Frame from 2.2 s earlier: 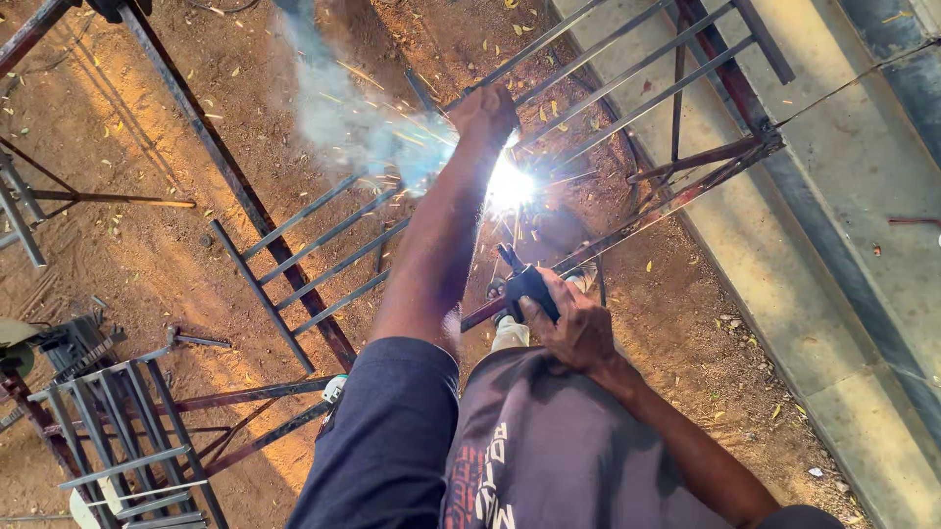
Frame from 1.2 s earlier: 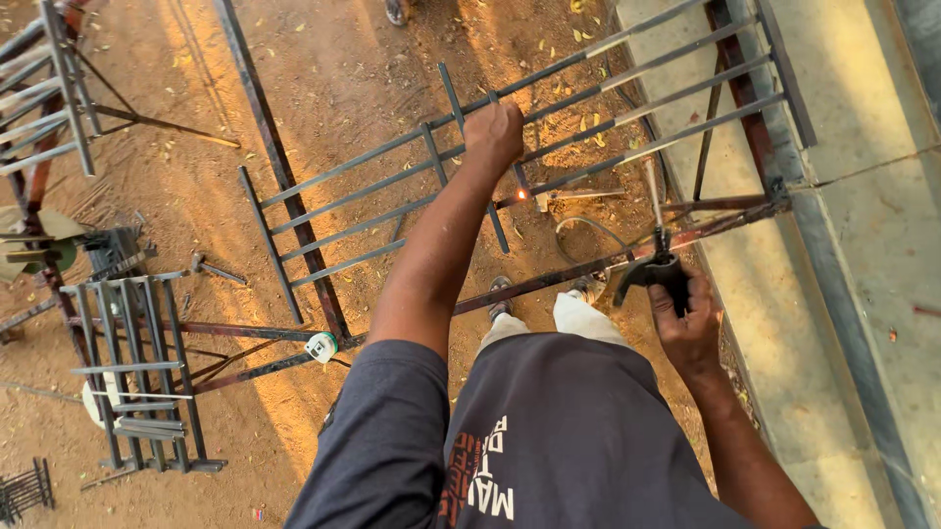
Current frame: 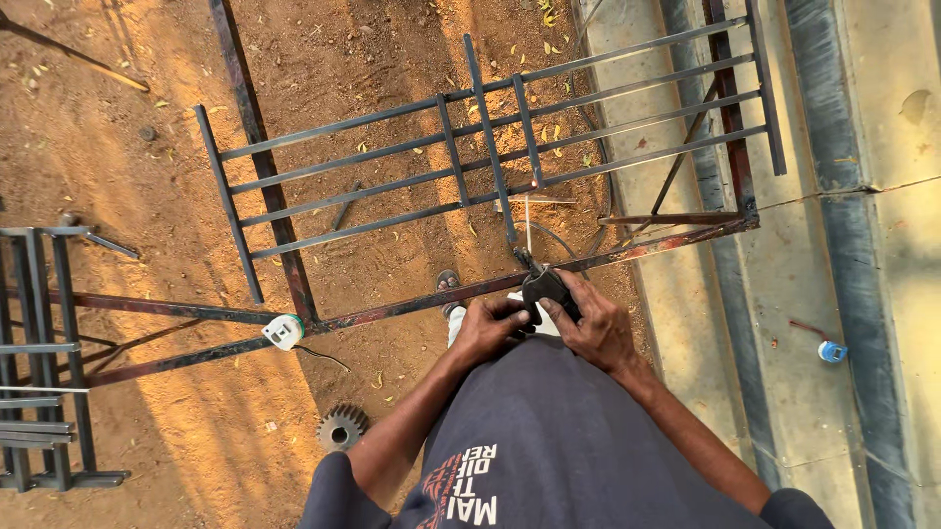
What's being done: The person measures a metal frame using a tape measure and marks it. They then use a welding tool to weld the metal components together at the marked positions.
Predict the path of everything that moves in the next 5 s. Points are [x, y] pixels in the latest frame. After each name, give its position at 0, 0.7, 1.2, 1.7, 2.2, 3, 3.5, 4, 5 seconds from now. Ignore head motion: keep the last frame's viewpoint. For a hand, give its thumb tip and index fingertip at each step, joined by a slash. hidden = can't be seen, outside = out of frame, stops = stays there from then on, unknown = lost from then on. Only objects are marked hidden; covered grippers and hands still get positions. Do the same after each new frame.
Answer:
black welding electrode holder: [545, 287] [541, 280] [541, 280] [565, 275] [562, 301] [662, 291] hidden hidden hidden
white and green tape measure: [284, 332] [284, 332] [284, 332] [284, 332] [284, 332] [284, 332] [284, 332] [284, 332] [310, 321]
left hand: [527, 314]/[531, 311] [530, 305]/[534, 304] [532, 306]/[536, 307] [538, 304]/[539, 299] [533, 320]/[540, 312] [330, 320]/[317, 317] [310, 322]/[299, 321] [96, 392]/[84, 402] [59, 424]/[41, 431]
right hand: [545, 303]/[559, 269] [543, 296]/[559, 264] [544, 295]/[561, 264] [571, 288]/[583, 264] [528, 338]/[587, 269] [678, 259]/[700, 250] [636, 248]/[638, 250] unknown

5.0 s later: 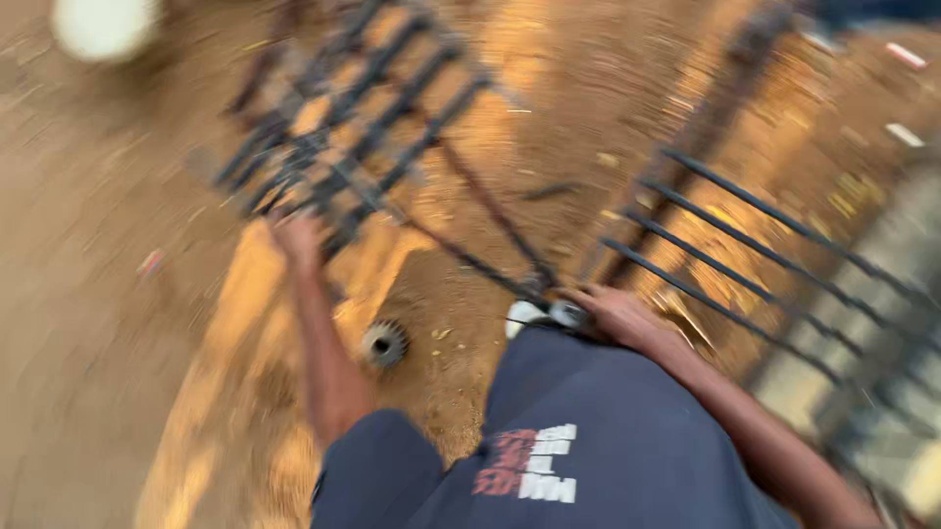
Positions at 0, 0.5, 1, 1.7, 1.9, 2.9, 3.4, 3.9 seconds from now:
white and green tape measure: [568, 312] [661, 332] [750, 385] outside outside [873, 361] [841, 278] [813, 270]
short square steel bar: hidden [557, 198] [665, 233] [668, 238] [669, 243] [670, 253] [679, 254] [675, 260]
left hand: [313, 201]/[294, 192] [558, 243]/[558, 225] [663, 253]/[656, 239] [669, 249]/[663, 238] [670, 253]/[665, 243] [673, 263]/[667, 252] [682, 265]/[676, 251] [675, 272]/[673, 263]
right hand: [578, 334]/[554, 289] [664, 354]/[662, 299] [761, 393]/[742, 358] outside/[912, 402] outside [874, 410]/[846, 389] [800, 286]/[805, 279] [775, 276]/[783, 272]

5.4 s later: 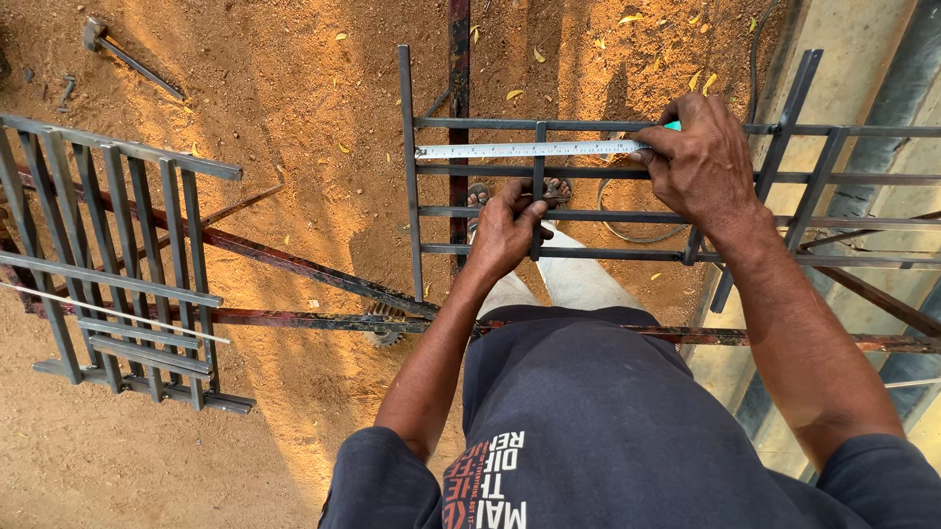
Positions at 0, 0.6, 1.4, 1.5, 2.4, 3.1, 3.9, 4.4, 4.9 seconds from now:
white and green tape measure: [670, 134] [669, 133] [842, 245] [830, 260] [644, 241] [643, 241] stops
short square steel bar: [538, 188] [537, 189] [538, 182] [539, 181] [540, 169] [537, 170] [535, 171] stops
left hand: [541, 206]/[539, 185] [540, 204]/[540, 185] [547, 196]/[546, 181] [545, 195]/[543, 181] [546, 187]/[546, 173] [542, 190]/[543, 176] stops
right hand: [636, 156]/[640, 141] [633, 157]/[640, 143] [779, 258]/[787, 245] [771, 273]/[778, 258] [615, 258]/[618, 245] stops

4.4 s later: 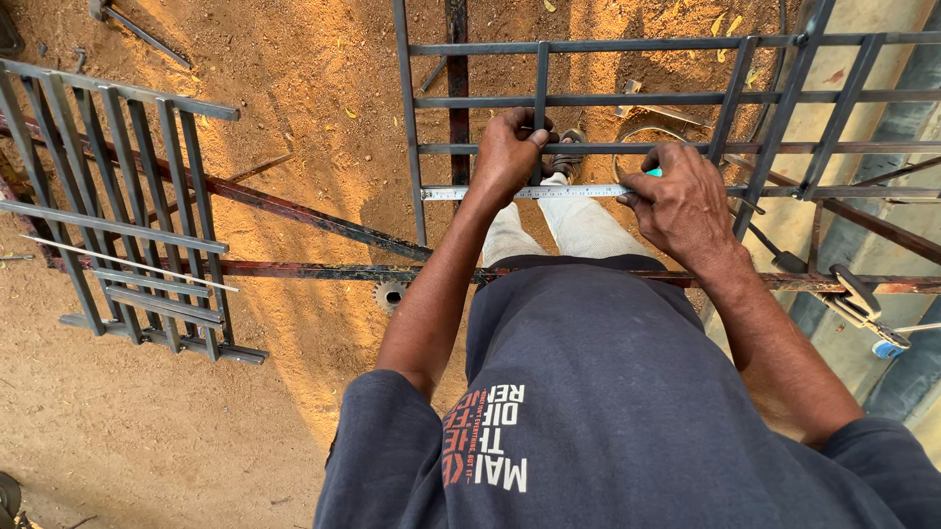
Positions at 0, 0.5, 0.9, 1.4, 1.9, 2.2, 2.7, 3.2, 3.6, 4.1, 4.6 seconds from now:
white and green tape measure: [651, 178] [651, 176] [650, 175] [756, 160] [744, 42] [706, 34] [706, 37] [704, 39] [703, 39] [688, 77] [490, 274]
short square steel bar: [540, 113] [538, 113] [537, 111] [545, 115] [551, 125] [553, 126] [552, 130] [552, 130] [552, 130] [555, 117] [559, 107]
left hand: [543, 135]/[546, 120] [543, 134]/[533, 118] [541, 132]/[534, 123] [549, 135]/[539, 119] [558, 140]/[551, 123] [565, 141]/[552, 127] [560, 151]/[554, 138] [557, 151]/[550, 139] [558, 151]/[554, 138] [563, 141]/[549, 124] [562, 128]/[556, 115]
right hand: [628, 198]/[624, 183] [624, 196]/[624, 182] [622, 195]/[623, 182] [728, 189]/[731, 161] [705, 74]/[713, 63] [665, 70]/[672, 55] [662, 73]/[671, 56] [662, 75]/[670, 56] [660, 75]/[668, 56] [667, 98]/[676, 67] [496, 278]/[480, 247]

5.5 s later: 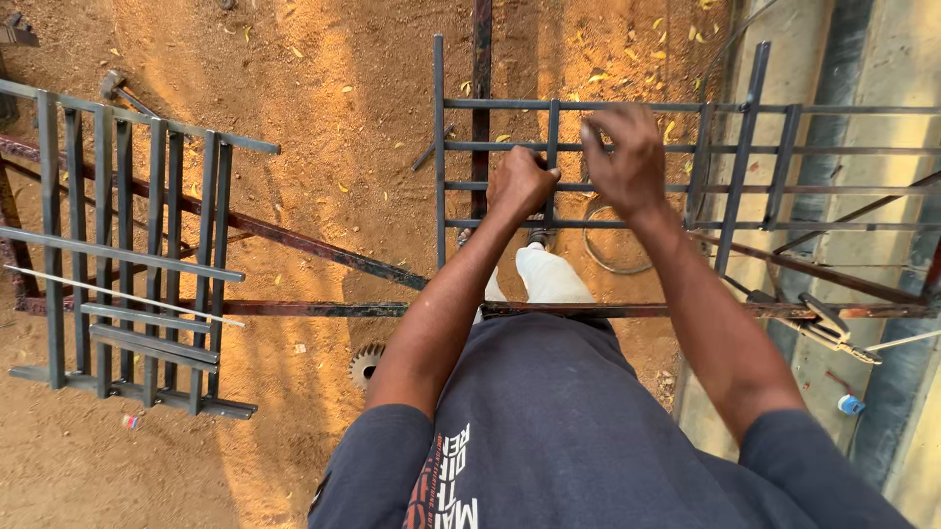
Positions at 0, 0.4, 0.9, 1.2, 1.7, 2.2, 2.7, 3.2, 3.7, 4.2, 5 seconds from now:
black welding electrode holder: [820, 323] [820, 323] [820, 323] [820, 323] [814, 327] [812, 337] [715, 239] [656, 218] [661, 222] [651, 216] [653, 211]
short square steel bar: [551, 165] [552, 164] [551, 167] [547, 165] [526, 154] [518, 151] [522, 148] [533, 152] [521, 159] [530, 153] [521, 146]
left hand: [559, 173]/[549, 173] [557, 175]/[548, 173] [556, 175]/[545, 175] [552, 175]/[539, 185] [533, 163]/[520, 166] [526, 157]/[508, 160] [527, 155]/[513, 162] [535, 161]/[524, 166] [533, 161]/[520, 165] [531, 162]/[523, 168] [523, 158]/[511, 165]
right hand: [581, 136]/[584, 133] [546, 99]/[554, 102] [558, 115]/[566, 97] [662, 242]/[666, 236] [803, 285]/[789, 301] [803, 307]/[820, 306] [625, 234]/[644, 186] [557, 224]/[629, 174] [557, 228]/[622, 174] [549, 231]/[619, 178] [545, 230]/[614, 174]

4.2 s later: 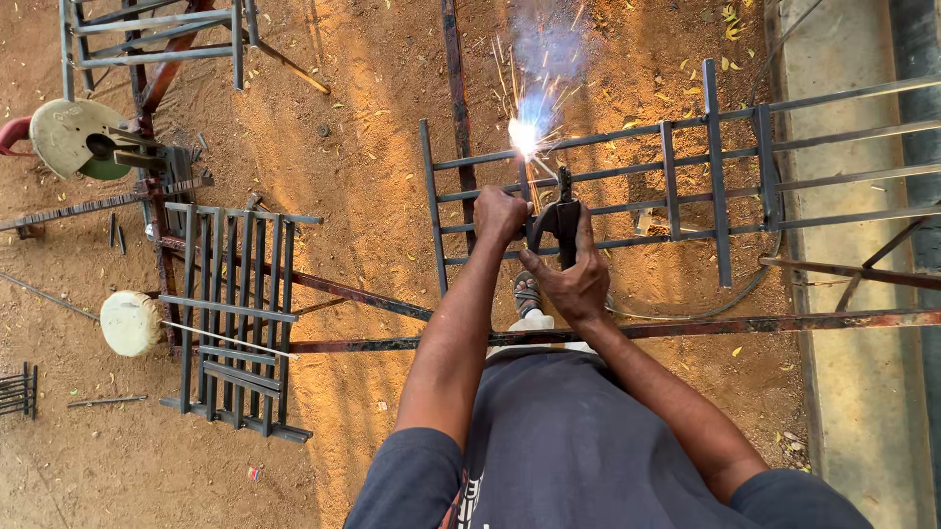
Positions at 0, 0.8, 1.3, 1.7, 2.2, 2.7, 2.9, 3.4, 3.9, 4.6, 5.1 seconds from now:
black welding electrode holder: [559, 223] [560, 220] [615, 286] [518, 364] [493, 346] [487, 348] [486, 349] [487, 348] [486, 349] [495, 364] [505, 354]
short square steel bar: [525, 198] [521, 194] [525, 203] [530, 198] [533, 198] [530, 184] [530, 182] [528, 187] [526, 185] [508, 216] [508, 216]
left hand: [525, 206]/[520, 212] [522, 203]/[512, 212] [530, 203]/[517, 197] [537, 196]/[519, 182] [536, 175]/[531, 175] [538, 172]/[534, 171] [539, 174]/[535, 166] [539, 161]/[538, 165] [533, 149]/[540, 153] [500, 164]/[504, 155] [424, 296]/[463, 282]
right hand: [521, 257]/[587, 204] [517, 256]/[582, 202] [596, 299]/[638, 258] [532, 367]/[556, 343] [517, 362]/[535, 332] [512, 360]/[529, 332] [510, 359]/[529, 332] [503, 357]/[529, 328] [502, 356]/[525, 328] [515, 373]/[535, 345] [524, 361]/[546, 331]

